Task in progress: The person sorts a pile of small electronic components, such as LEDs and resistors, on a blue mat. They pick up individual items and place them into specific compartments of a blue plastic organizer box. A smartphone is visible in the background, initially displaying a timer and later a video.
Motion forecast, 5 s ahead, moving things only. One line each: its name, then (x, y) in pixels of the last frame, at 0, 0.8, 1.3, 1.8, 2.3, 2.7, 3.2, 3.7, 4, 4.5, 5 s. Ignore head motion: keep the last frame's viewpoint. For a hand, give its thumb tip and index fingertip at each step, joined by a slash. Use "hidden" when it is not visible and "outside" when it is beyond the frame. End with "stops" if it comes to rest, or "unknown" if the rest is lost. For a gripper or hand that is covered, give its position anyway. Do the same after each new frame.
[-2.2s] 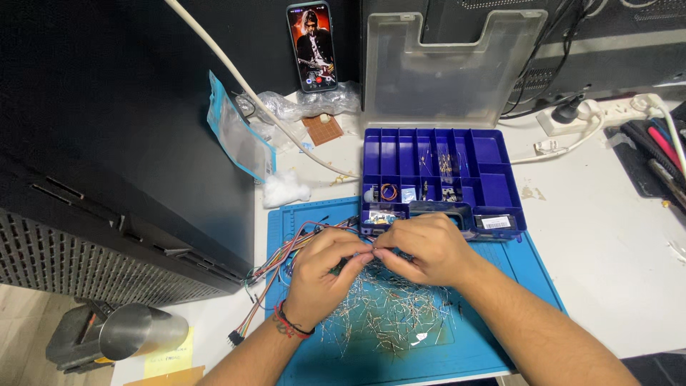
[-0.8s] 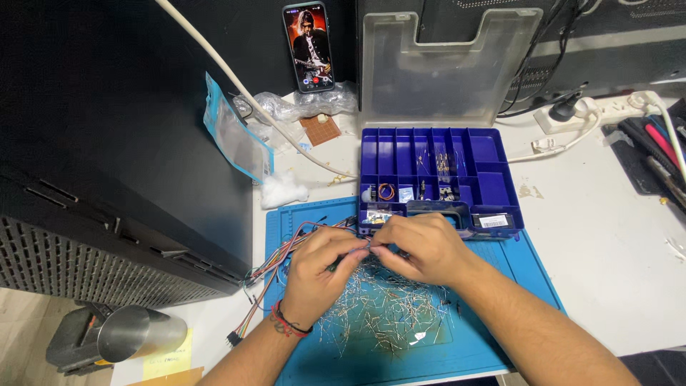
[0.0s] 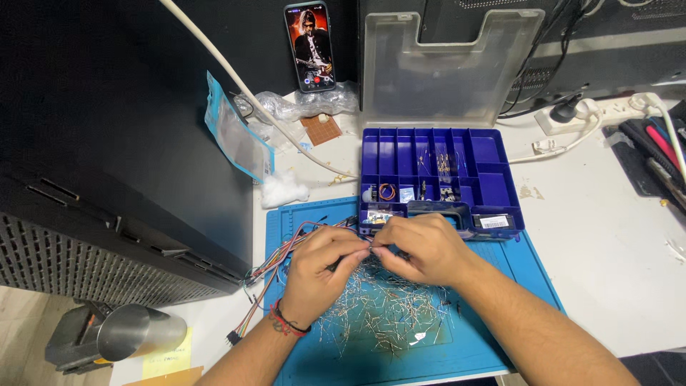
right hand: (376, 249)/(377, 245) (376, 248)/(374, 243) (376, 247)/(375, 241) (374, 242)/(372, 236) (372, 243)/(372, 236) (371, 243)/(370, 239) (372, 246)/(369, 229) (371, 252)/(367, 247) stops

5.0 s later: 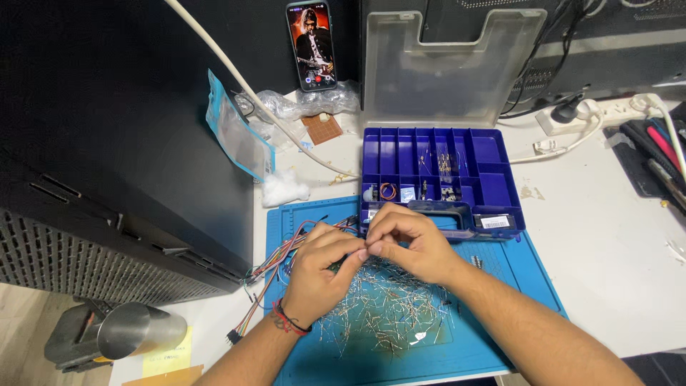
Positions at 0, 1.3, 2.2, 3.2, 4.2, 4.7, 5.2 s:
left hand: (366, 251)/(368, 251) (366, 249)/(364, 247) (368, 250)/(364, 248) (368, 250)/(366, 252) (368, 249)/(366, 249) (365, 248)/(365, 246) (360, 243)/(362, 232)
right hand: (371, 247)/(369, 245) (370, 245)/(367, 246) (370, 242)/(367, 243) (370, 241)/(368, 245) (372, 238)/(374, 243) (383, 230)/(377, 225) (367, 257)/(360, 214)

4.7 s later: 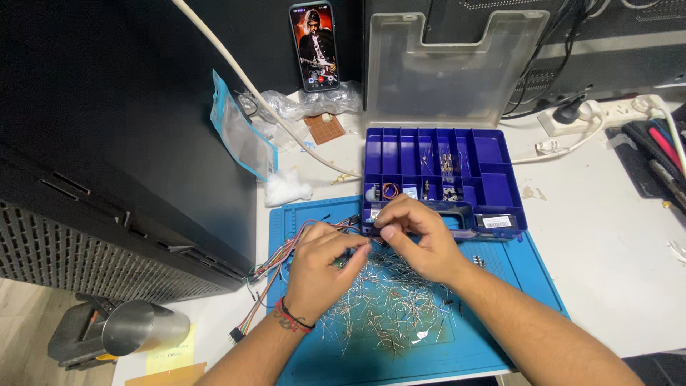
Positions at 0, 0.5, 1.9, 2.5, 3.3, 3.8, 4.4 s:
left hand: (367, 247)/(367, 245) (363, 242)/(365, 231) (358, 238)/(363, 231) (359, 239)/(365, 233) (404, 306)/(407, 262) (403, 300)/(404, 260) (402, 299)/(403, 260)
right hand: (385, 230)/(379, 224) (369, 256)/(363, 213) (441, 166)/(448, 126) (446, 164)/(475, 162) (452, 315)/(486, 265) (421, 342)/(439, 276) (426, 345)/(443, 280)

